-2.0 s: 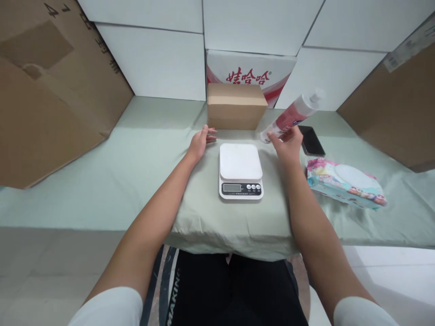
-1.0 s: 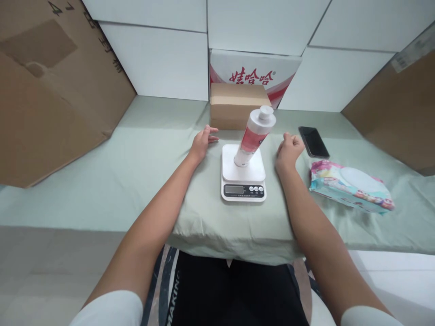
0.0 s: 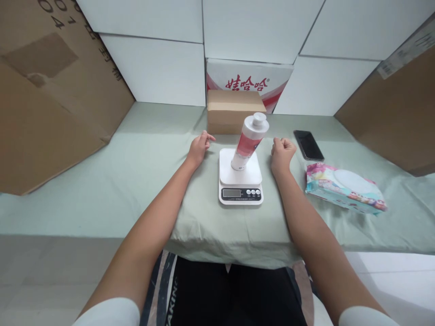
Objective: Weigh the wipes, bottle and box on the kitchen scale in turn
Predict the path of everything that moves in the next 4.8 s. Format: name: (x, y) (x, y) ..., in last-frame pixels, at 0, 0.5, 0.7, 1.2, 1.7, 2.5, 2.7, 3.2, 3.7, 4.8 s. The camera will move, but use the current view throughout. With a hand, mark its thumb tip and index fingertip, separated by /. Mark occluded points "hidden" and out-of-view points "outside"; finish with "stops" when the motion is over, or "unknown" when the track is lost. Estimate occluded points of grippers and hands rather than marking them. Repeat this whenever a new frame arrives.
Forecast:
white bottle with pink label: (249, 142) (250, 142) (281, 122) (294, 128) stops
colorful pack of wet wipes: (345, 187) (345, 187) (345, 187) (345, 187) (345, 187) (338, 183) (295, 160) (243, 160) (344, 186) (344, 186)
left hand: (205, 126)/(214, 143) (205, 125)/(214, 144) (204, 125)/(213, 144) (204, 125)/(214, 144) (220, 136)/(219, 151) (321, 192)/(328, 160) (284, 181)/(289, 143) (230, 175)/(228, 149) (179, 131)/(192, 129) (197, 143)/(204, 140)

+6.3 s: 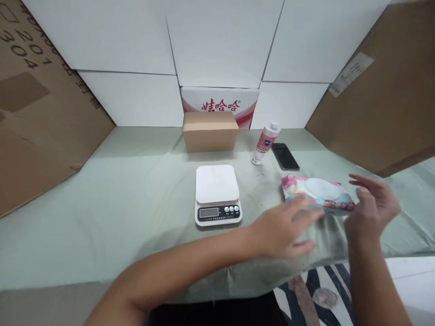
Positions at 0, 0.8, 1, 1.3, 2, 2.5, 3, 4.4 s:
white bottle with pink label: (265, 143) (244, 147) (226, 158) (221, 159) (225, 158) (263, 143) (267, 141) (267, 141)
small brown cardboard box: (210, 131) (210, 131) (210, 131) (210, 131) (210, 131) (210, 131) (210, 131) (219, 164)
left hand: (319, 245)/(319, 212) outside/(268, 323) outside/(269, 319) outside/(270, 321) outside outside outside (184, 201)/(173, 172)

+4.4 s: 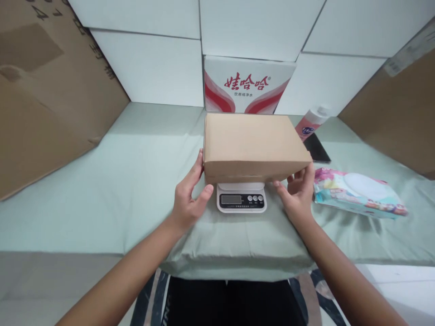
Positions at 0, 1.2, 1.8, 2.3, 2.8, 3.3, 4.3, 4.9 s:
white bottle with pink label: (308, 126) (308, 126) (308, 126) (308, 126) (302, 130) (248, 146) (250, 145) (301, 132)
small brown cardboard box: (254, 148) (254, 146) (239, 118) (241, 112) stops
left hand: (211, 185)/(200, 153) (206, 179)/(201, 151) (205, 127)/(205, 127) (206, 132)/(203, 126) unknown
right hand: (271, 182)/(300, 153) (277, 183)/(309, 150) (253, 134)/(273, 116) (278, 139)/(300, 117) (283, 144)/(292, 140) (238, 168)/(244, 162) (247, 162)/(246, 154) (284, 142)/(293, 137)

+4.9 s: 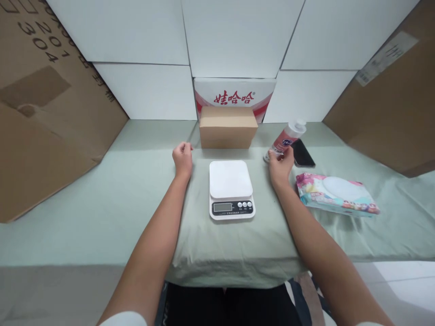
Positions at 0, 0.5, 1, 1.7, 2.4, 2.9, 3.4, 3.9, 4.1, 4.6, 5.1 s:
white bottle with pink label: (285, 141) (283, 142) (283, 142) (283, 142) (283, 142) (283, 142) (283, 142) (283, 142) (283, 142) (282, 140) (259, 137)
colorful pack of wet wipes: (336, 194) (336, 194) (341, 196) (232, 170) (234, 169) (234, 169) (269, 184) (350, 194) (343, 190) stops
left hand: (190, 146)/(190, 152) (222, 160)/(216, 170) (322, 212)/(319, 173) (220, 184)/(215, 151) (220, 188)/(216, 153) (221, 185)/(217, 154) (255, 202)/(257, 165) (324, 198)/(332, 171) (321, 212)/(338, 197) (309, 266)/(306, 256) (308, 265)/(298, 259)
right hand: (271, 151)/(278, 146) (294, 166)/(316, 149) (341, 207)/(353, 183) (237, 181)/(247, 152) unknown

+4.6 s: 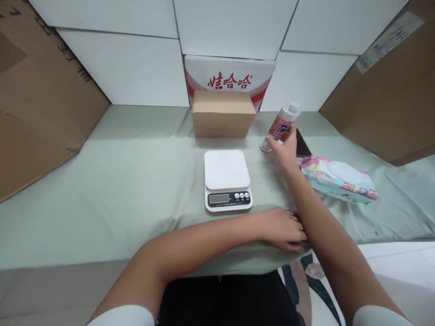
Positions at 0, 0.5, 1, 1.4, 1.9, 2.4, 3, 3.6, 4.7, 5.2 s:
white bottle with pink label: (280, 128) (257, 123) (234, 141) (234, 139) (234, 139) (234, 139) (285, 127) (289, 129) stops
small brown cardboard box: (223, 114) (223, 114) (223, 114) (223, 114) (223, 114) (223, 114) (223, 114) (223, 114) (226, 109) (245, 136)
left hand: (303, 252)/(299, 243) (302, 250)/(292, 246) (301, 249)/(295, 245) (302, 250)/(296, 243) (301, 248)/(292, 243) (299, 248)/(295, 246) (300, 248)/(289, 241) (301, 248)/(292, 243) (207, 132)/(194, 113) (207, 159)/(196, 140)
right hand: (264, 137)/(279, 125) (238, 147)/(246, 138) (224, 167)/(228, 147) (270, 137)/(265, 139) (259, 140)/(257, 143) (226, 166)/(228, 151) (268, 139)/(277, 134) (283, 136)/(305, 130) unknown

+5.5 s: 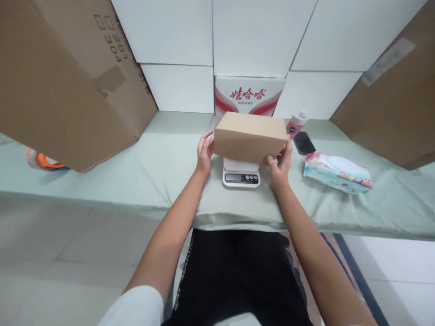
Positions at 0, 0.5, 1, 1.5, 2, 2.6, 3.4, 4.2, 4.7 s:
small brown cardboard box: (249, 138) (249, 137) (252, 135) (251, 137) (252, 137) (246, 109) (245, 114) stops
left hand: (207, 136)/(213, 132) (201, 135)/(209, 135) (214, 143)/(218, 142) (212, 143)/(213, 149) (212, 142)/(214, 148) (218, 121)/(221, 120) (218, 125)/(219, 126) (218, 125)/(220, 125) unknown
right hand: (267, 157)/(285, 135) (268, 157)/(284, 138) (273, 155)/(288, 139) (273, 155)/(286, 140) (276, 153)/(284, 139) (266, 123)/(273, 110) (261, 136)/(268, 130) (261, 136)/(268, 128) (260, 137)/(268, 125)

